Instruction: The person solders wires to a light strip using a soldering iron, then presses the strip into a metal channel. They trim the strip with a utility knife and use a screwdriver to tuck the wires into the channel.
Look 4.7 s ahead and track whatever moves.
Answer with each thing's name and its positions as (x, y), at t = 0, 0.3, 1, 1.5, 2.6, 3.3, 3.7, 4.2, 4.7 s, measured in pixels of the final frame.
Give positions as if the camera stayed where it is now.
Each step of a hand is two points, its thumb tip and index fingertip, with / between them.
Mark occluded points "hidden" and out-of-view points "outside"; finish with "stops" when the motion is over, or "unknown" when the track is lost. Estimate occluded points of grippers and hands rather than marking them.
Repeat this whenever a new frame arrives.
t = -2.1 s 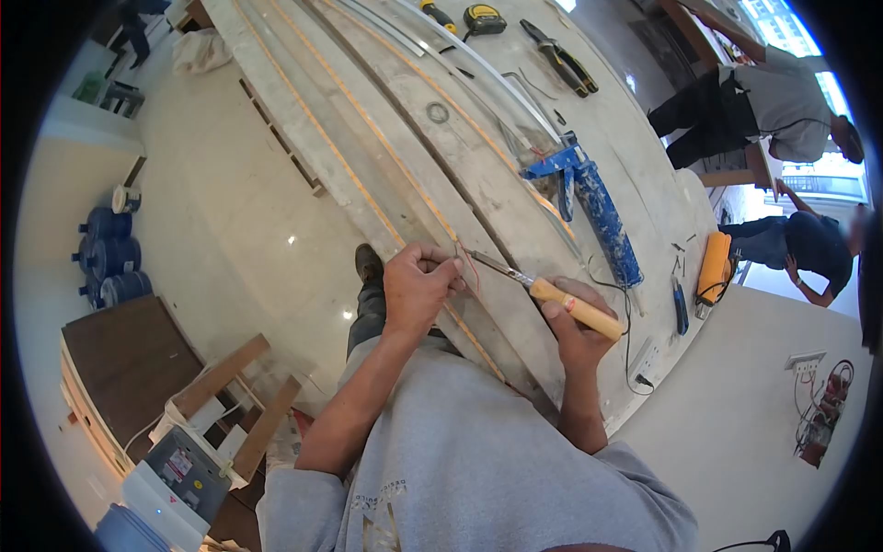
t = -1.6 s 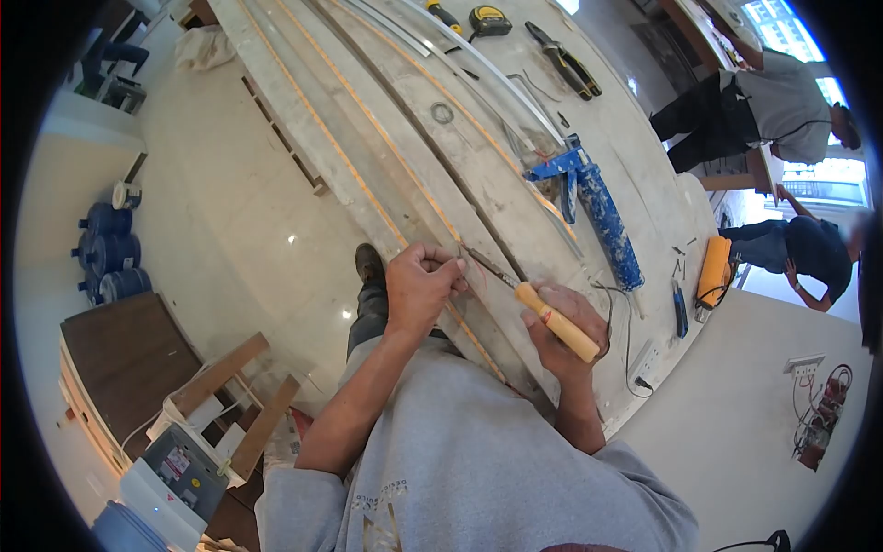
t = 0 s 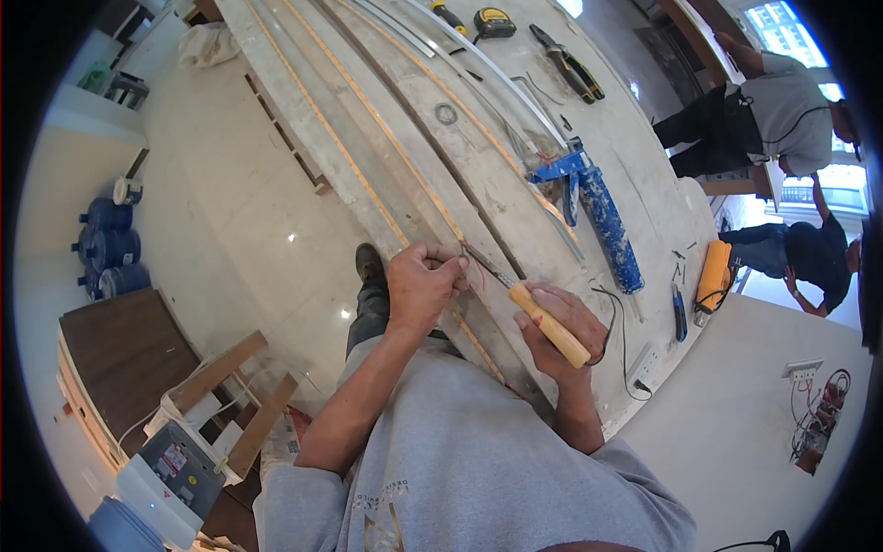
wooden-handled soldering iron: (523, 298) (529, 296) (557, 312) (599, 335) (620, 404) (617, 372) (604, 357) (604, 346) (585, 307)
LED strip in metal channel with red wires: (368, 113) (368, 113) (368, 113) (368, 113) outside hidden hidden outside outside
right hand: (520, 310)/(535, 289) (524, 311)/(542, 289) (550, 324)/(573, 306) (596, 348)/(615, 335) (624, 434)/(626, 423) (626, 404)/(627, 391) (615, 386)/(617, 373) (617, 377)/(619, 364) (615, 333)/(599, 317)

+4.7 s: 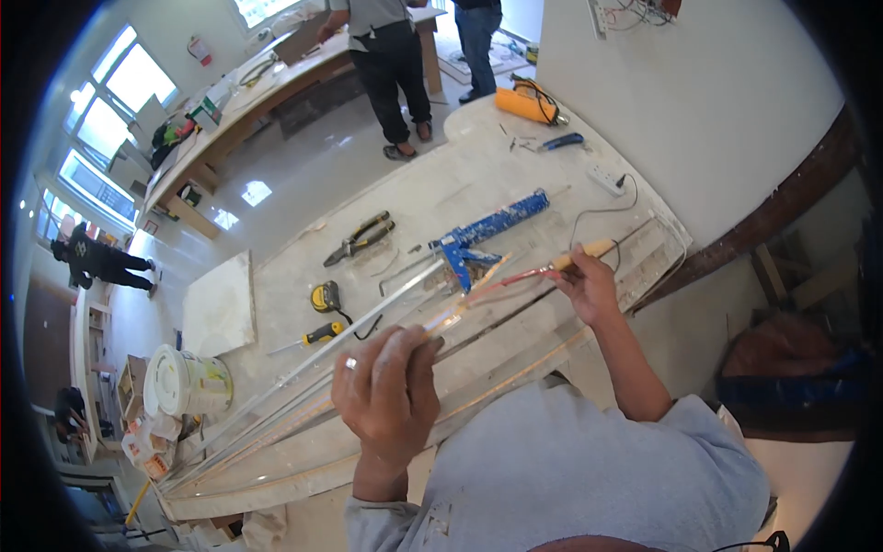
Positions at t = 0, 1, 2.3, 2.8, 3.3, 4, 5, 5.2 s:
wooden-handled soldering iron: (560, 262) (439, 195) (433, 202) stops
LED strip in metal channel with red wires: (306, 410) (275, 403) (265, 417) (266, 416) (267, 415) (265, 412) (265, 424) (267, 427)
left hand: (429, 334)/(414, 328) (384, 312)/(367, 309) (383, 318)/(362, 316) (382, 316)/(361, 315) (370, 315)/(358, 309) (378, 308)/(363, 304) (373, 327)/(375, 308) (382, 329)/(385, 305)
right hand: (579, 242)/(567, 252) (426, 187)/(446, 190) (435, 290)/(429, 274) (435, 279)/(432, 273) (423, 290)/(417, 280) (445, 281)/(417, 264) (500, 285)/(472, 232) (474, 280)/(455, 252)

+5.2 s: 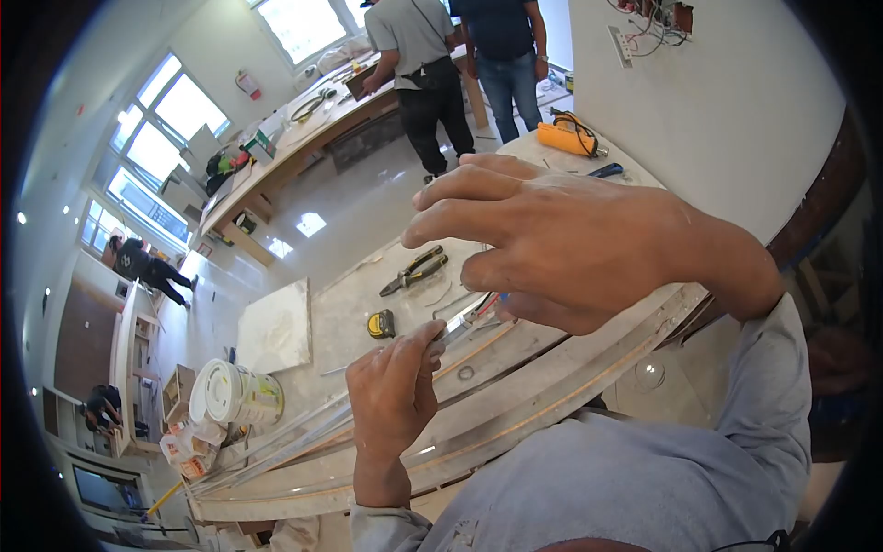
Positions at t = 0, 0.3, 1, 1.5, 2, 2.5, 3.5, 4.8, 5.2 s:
LED strip in metal channel with red wires: (324, 424) (320, 425) (320, 426) (321, 425) (417, 432) (432, 426) (409, 425) stops
left hand: (433, 346)/(436, 325) (429, 339)/(434, 322) (431, 346)/(432, 325) (433, 347)/(434, 330) (528, 396)/(528, 381) (533, 385)/(530, 375) (507, 392)/(508, 382) (502, 397)/(501, 386) (500, 398)/(499, 387)
right hand: (509, 302)/(493, 279) (487, 309)/(480, 294) (468, 302)/(477, 299) (487, 323)/(477, 309) (656, 305)/(654, 292) (587, 379)/(588, 355) (538, 376)/(538, 369) (536, 379)/(531, 377) (533, 382)/(529, 380)

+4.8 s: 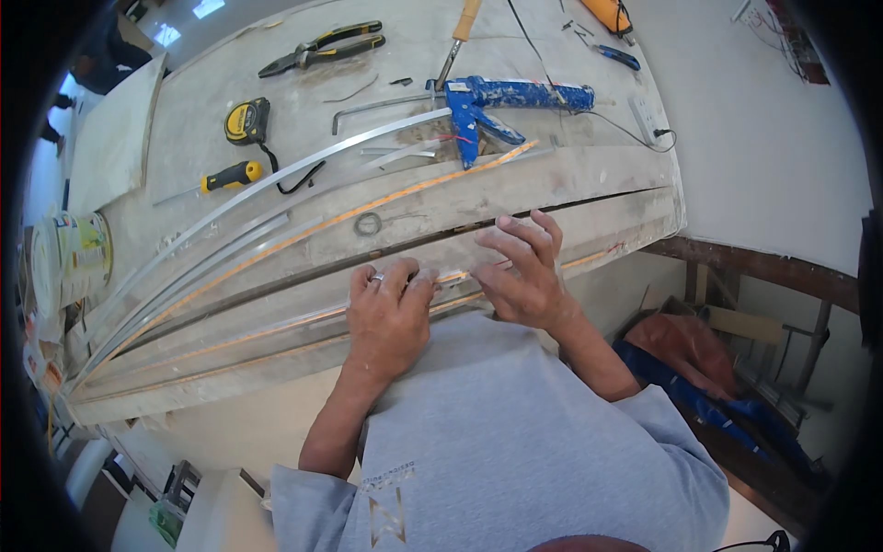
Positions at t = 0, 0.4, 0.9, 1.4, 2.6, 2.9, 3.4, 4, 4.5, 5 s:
wooden-handled soldering iron: (461, 33) (461, 33) (461, 33) (461, 33) (461, 33) (461, 33) (461, 33) (461, 33) (458, 20) (581, 159)
left hand: (429, 286)/(433, 270) (425, 287)/(429, 271) (425, 287)/(427, 273) (423, 290)/(425, 274) (426, 271)/(426, 253) (414, 280)/(416, 257) (440, 316)/(434, 295) (536, 311)/(527, 299) (456, 302)/(443, 289) (422, 284)/(417, 266)
right hand: (486, 273)/(485, 271) (481, 275)/(481, 274) (480, 274)/(482, 275) (499, 308)/(503, 284) (519, 242)/(520, 231) (515, 242)/(520, 234) (529, 239)/(529, 231) (555, 119)/(548, 103) outside (614, 136)/(594, 126)

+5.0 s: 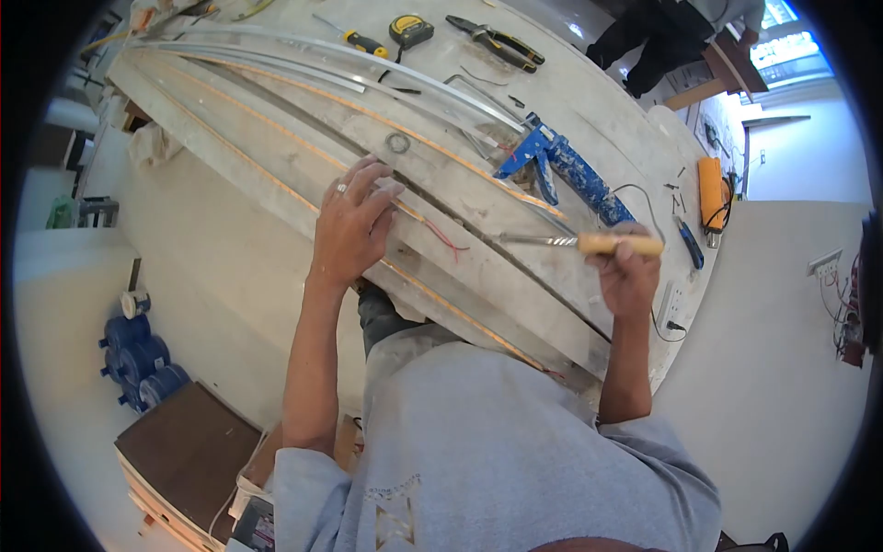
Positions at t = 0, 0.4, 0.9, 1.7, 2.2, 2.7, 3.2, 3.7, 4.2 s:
wooden-handled soldering iron: (588, 243) (561, 271) (562, 272) (559, 272) (558, 273) (554, 283) (555, 279) (511, 255) hidden
right hand: (629, 239)/(619, 224) (590, 272)/(582, 258) (590, 272)/(585, 259) (589, 273)/(583, 260) (586, 277)/(581, 262) (575, 295)/(577, 275) (580, 295)/(578, 272) (529, 275)/(534, 250) unknown

